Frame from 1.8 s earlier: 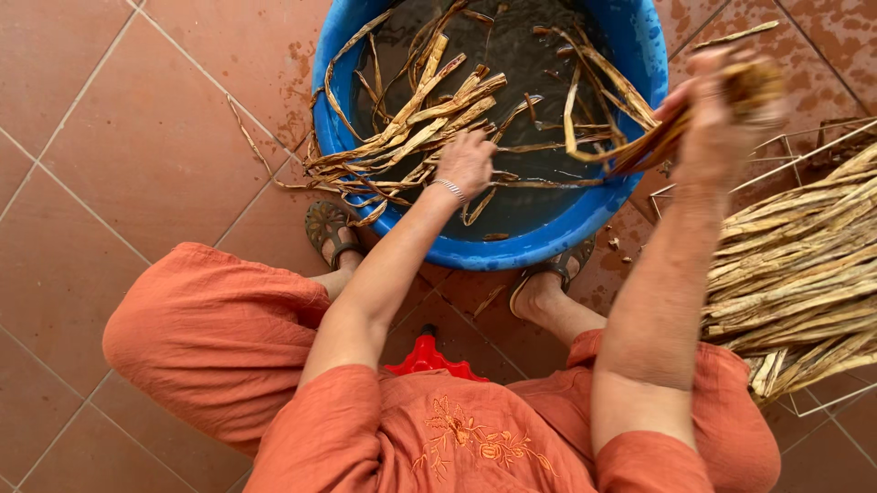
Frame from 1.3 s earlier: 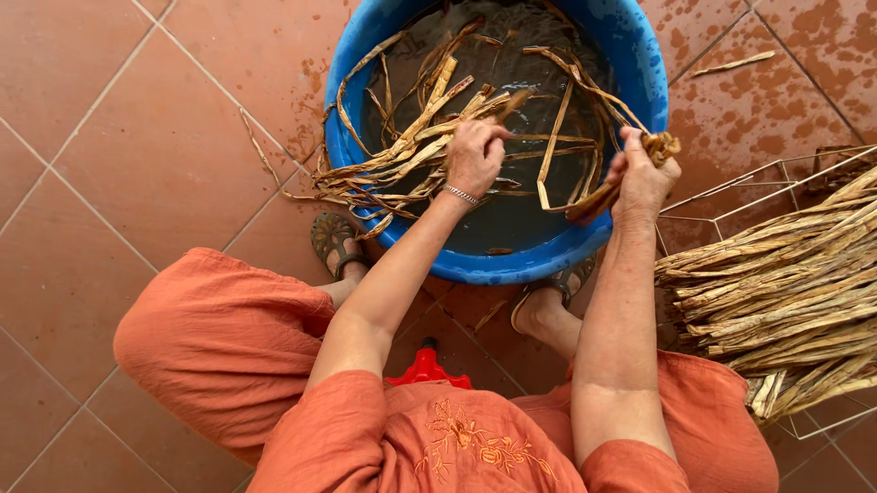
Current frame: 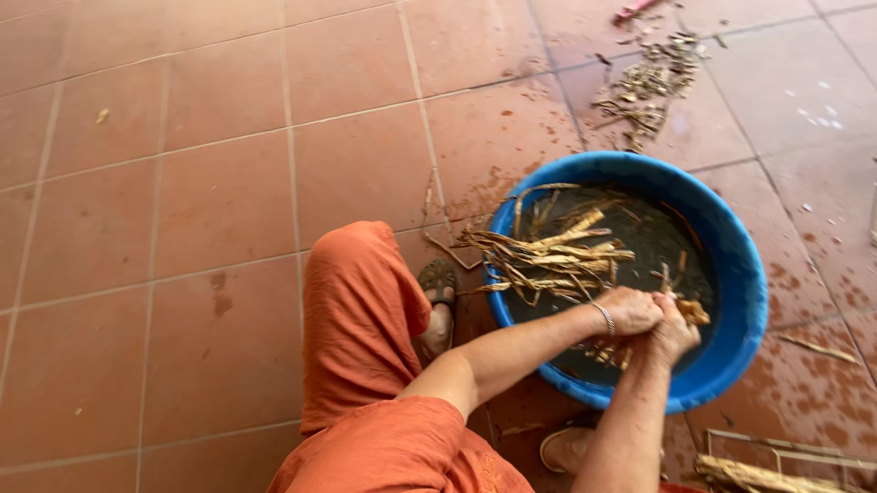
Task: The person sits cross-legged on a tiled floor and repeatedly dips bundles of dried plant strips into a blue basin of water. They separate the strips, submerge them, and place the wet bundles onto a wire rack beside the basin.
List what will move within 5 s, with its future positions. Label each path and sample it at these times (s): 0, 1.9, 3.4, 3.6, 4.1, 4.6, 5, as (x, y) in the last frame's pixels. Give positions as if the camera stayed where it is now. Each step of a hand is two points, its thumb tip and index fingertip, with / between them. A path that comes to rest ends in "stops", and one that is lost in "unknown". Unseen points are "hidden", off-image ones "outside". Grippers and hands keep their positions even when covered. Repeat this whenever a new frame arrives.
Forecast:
bundle of wet plant strips: (671, 318) (792, 359) (763, 347) (713, 337) (681, 335) (708, 329) (707, 336)
left hand: (656, 315)/(647, 317) (619, 339)/(616, 338) (569, 318)/(567, 317) (585, 321)/(579, 322) (610, 317)/(609, 323) (669, 318)/(663, 319) (647, 335)/(638, 346)
right hand: (667, 291)/(664, 294) outside (838, 314)/(842, 321) (731, 311)/(733, 312) (674, 314)/(667, 319) (692, 309)/(693, 309) (721, 319)/(723, 321)

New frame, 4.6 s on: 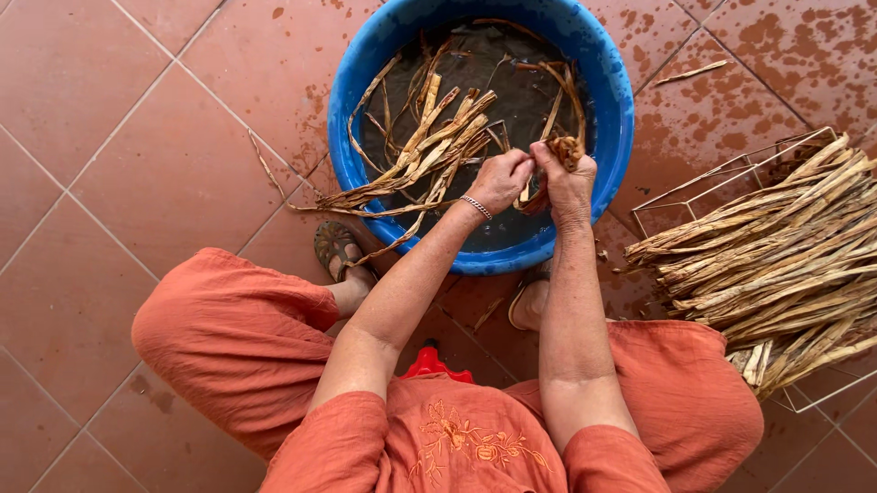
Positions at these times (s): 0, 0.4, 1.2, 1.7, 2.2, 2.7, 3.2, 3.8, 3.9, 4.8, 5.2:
bundle of wet plant strips: (562, 155) (571, 157) (646, 138) (597, 164) (551, 155) (581, 173) (564, 178) (537, 177) (534, 182) (527, 166) (532, 162)
left hand: (529, 162)/(528, 165) (520, 191)/(519, 205) (454, 235)/(452, 237) (490, 227)/(493, 220) (484, 177)/(485, 158) (457, 180)/(459, 175) (431, 201)/(426, 193) (437, 212)/(435, 209) (438, 204)/(437, 198) (502, 163)/(508, 153) (497, 172)/(500, 174)
right hand: (538, 145)/(539, 143) (575, 131)/(577, 132) (755, 96)/(760, 96) (607, 116)/(612, 116) (527, 140)/(527, 138) (577, 131)/(580, 113) (578, 115)/(569, 129) (520, 168)/(523, 165) (513, 176)/(515, 176) (510, 161)/(508, 152) (516, 153)/(508, 150)

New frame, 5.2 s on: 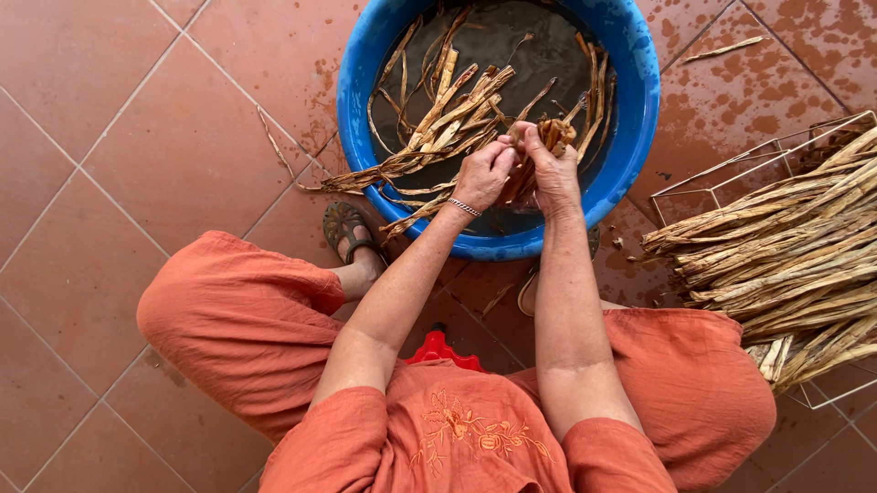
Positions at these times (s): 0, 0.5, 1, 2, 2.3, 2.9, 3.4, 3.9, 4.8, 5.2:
bundle of wet plant strips: (548, 141) (550, 141) (594, 158) (551, 141) (559, 151) (570, 141) (581, 131) (584, 140) (595, 153) (638, 139)
left hand: (510, 151)/(514, 153) (513, 162)/(515, 160) (523, 199)/(520, 206) (482, 170)/(474, 156) (478, 174)/(472, 160) (527, 167)/(521, 151) (553, 131)/(560, 129) (549, 161)/(545, 170) (521, 206)/(521, 222) (509, 217)/(506, 232)
right hand: (531, 131)/(522, 128) (534, 130)/(536, 127) (643, 116)/(640, 119) (528, 139)/(535, 131) (536, 153)/(537, 149) (548, 130)/(556, 126) (562, 116)/(552, 107) (571, 125)/(565, 131) (638, 111)/(636, 114) (706, 98)/(711, 94)

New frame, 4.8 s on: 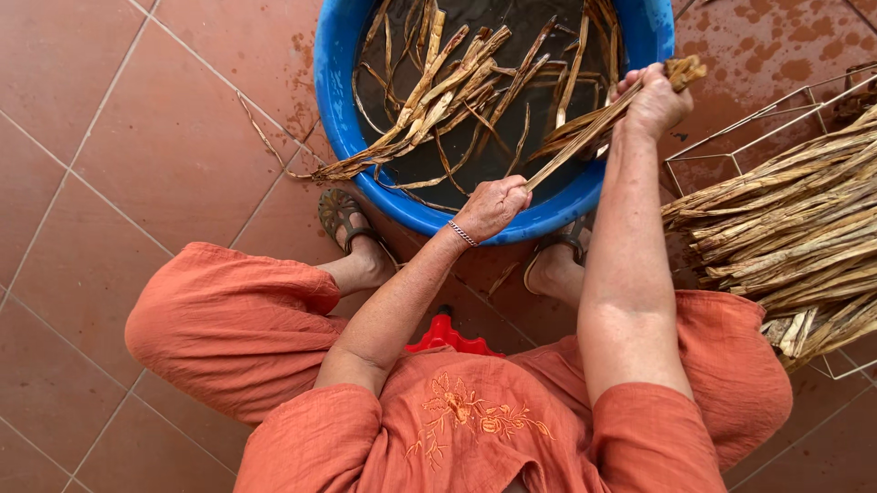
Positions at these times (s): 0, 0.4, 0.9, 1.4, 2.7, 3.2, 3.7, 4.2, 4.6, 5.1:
bundle of wet plant strips: (603, 120) (651, 102) (690, 81) (602, 87) (552, 115) (556, 122) (609, 120) (623, 134) (673, 111) (582, 96)
left hand: (522, 187)/(522, 203) (509, 201)/(507, 217) (462, 197)/(459, 212) (487, 167)/(488, 159) (514, 141)/(511, 120) (515, 148)/(520, 161) (510, 178)/(510, 194) (472, 226)/(464, 209) (518, 111)/(507, 102) (525, 118)/(531, 117)
right hand: (652, 66)/(649, 71) (732, 44)/(738, 39) (846, 21)/(838, 22) (597, 61)/(616, 46) (523, 114)/(526, 98) (566, 87)/(567, 85) (656, 70)/(658, 72) (695, 64)/(685, 67) (742, 28)/(767, 29) (557, 88)/(557, 81)

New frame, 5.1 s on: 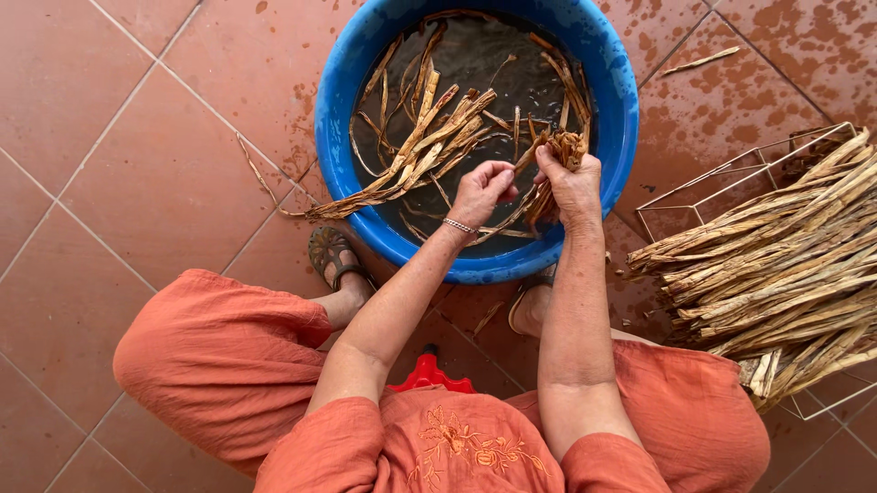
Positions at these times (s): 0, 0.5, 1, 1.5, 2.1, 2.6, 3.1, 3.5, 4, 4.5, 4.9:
bundle of wet plant strips: (559, 155) (565, 158) (572, 172) (626, 169) (617, 159) (548, 166) (552, 163) (573, 156) (587, 186) (628, 175) (624, 200)
left hand: (509, 171)/(514, 170) (534, 163)/(540, 164) (509, 201)/(512, 212) (482, 223)/(483, 236) (447, 210)/(452, 199) (480, 173)/(484, 162) (528, 158)/(533, 149) (539, 172)/(542, 176) (508, 235)/(505, 240) (460, 241)/(461, 247) (505, 203)/(506, 199)
right hand: (537, 147)/(537, 141) (556, 132)/(552, 138) (616, 115)/(620, 118) (710, 112)/(725, 113) (701, 110)/(679, 115) (525, 162)/(527, 157) (537, 148)/(530, 144) (564, 143)/(561, 144) (626, 151)/(633, 147) (726, 131)/(730, 127) (670, 147)/(661, 156)

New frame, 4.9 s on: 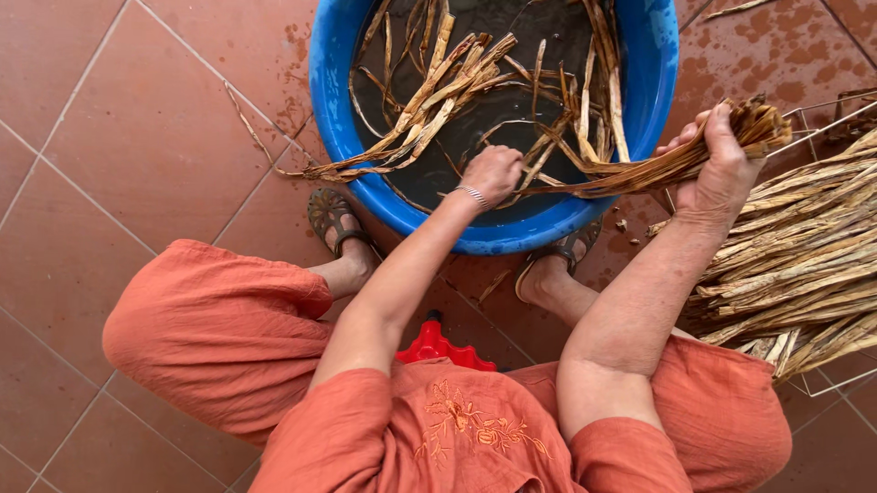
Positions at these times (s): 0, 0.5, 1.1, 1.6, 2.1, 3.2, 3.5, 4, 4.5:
bundle of wet plant strips: (658, 167) (679, 157) (576, 124) (559, 131) (567, 126) (620, 140) (638, 132) (573, 107) (531, 159)
loose tan plant strips: (432, 103) (432, 103) (432, 103) (432, 103) (432, 103) (432, 103) (432, 103) (437, 84) (423, 107)
left hand: (520, 164)/(521, 160) (457, 178)/(455, 172) (502, 130)/(508, 124) (518, 148)/(525, 142) (545, 124)/(544, 147) (476, 209)/(476, 223) (449, 178)/(452, 178) (441, 135)/(439, 119) (459, 154)/(457, 147)
right hand: (719, 107)/(708, 118) (814, 110)/(794, 117) (553, 105)/(555, 99) (532, 126)/(528, 118) (559, 97)/(561, 102) (717, 69)/(718, 69) (743, 71)/(754, 69) (555, 90)/(562, 92) (517, 137)/(516, 142)

